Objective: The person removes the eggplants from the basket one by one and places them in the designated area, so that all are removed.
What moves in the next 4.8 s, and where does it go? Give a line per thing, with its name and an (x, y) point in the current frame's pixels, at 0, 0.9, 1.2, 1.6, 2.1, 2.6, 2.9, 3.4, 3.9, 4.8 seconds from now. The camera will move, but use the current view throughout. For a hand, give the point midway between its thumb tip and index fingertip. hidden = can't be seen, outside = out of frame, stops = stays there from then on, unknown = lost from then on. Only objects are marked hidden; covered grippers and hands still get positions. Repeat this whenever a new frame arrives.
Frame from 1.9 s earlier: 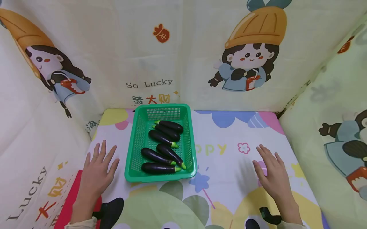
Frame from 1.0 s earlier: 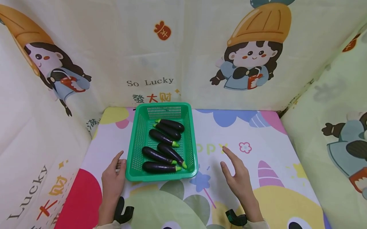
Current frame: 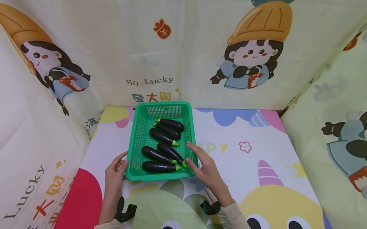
dark purple eggplant: (158, 155) (158, 155) (158, 155) (158, 155) (151, 152) (149, 151) (148, 151) (147, 151) (149, 148) (177, 132)
right hand: (186, 154) (164, 155) (163, 156) (157, 156) (150, 157) (149, 155) (149, 154) (148, 154) (151, 150) (177, 133)

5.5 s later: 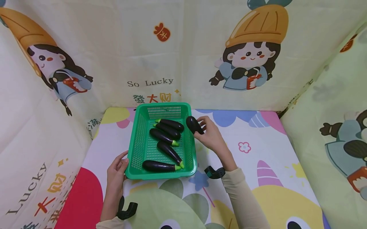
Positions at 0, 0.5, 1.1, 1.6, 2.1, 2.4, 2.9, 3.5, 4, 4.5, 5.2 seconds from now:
dark purple eggplant: (196, 126) (203, 128) (210, 134) (212, 137) (213, 141) (213, 143) (211, 144) (212, 144) (212, 144) (215, 143) (215, 143)
right hand: (196, 127) (204, 128) (210, 129) (213, 131) (214, 134) (214, 136) (213, 138) (214, 136) (216, 136) (212, 134) (196, 135)

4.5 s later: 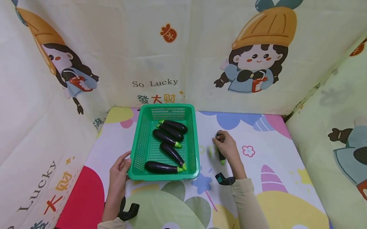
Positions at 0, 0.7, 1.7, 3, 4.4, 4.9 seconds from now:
right hand: (216, 136) (200, 137) (180, 142) (160, 157) (155, 168) (157, 170)

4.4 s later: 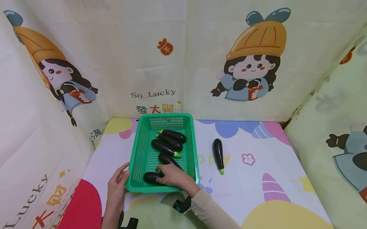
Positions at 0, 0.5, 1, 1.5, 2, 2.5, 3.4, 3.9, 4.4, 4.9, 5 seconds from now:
dark purple eggplant: (157, 179) (157, 179) (157, 179) (157, 179) (156, 176) (160, 171) (171, 160) (178, 153) (189, 150) (209, 151) (215, 152)
right hand: (154, 178) (155, 179) (157, 180) (156, 179) (157, 178) (160, 172) (171, 158) (179, 151) (192, 145) (212, 147) (218, 149)

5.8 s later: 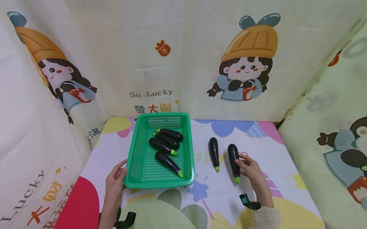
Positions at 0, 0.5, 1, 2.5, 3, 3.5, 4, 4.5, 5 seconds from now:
dark purple eggplant: (234, 162) (234, 166) (232, 163) (227, 158) stops
right hand: (237, 160) (237, 162) (234, 161) (236, 158) (220, 149) (204, 149) (195, 147) (188, 146) (178, 147)

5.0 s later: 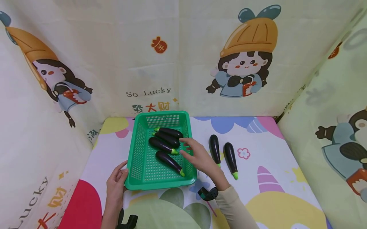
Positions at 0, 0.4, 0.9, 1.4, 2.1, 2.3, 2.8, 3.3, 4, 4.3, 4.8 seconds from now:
right hand: (179, 147) (173, 148) (169, 152) (166, 154) (166, 162) (166, 165) (166, 164) (167, 159) (166, 161) (166, 161) (165, 156)

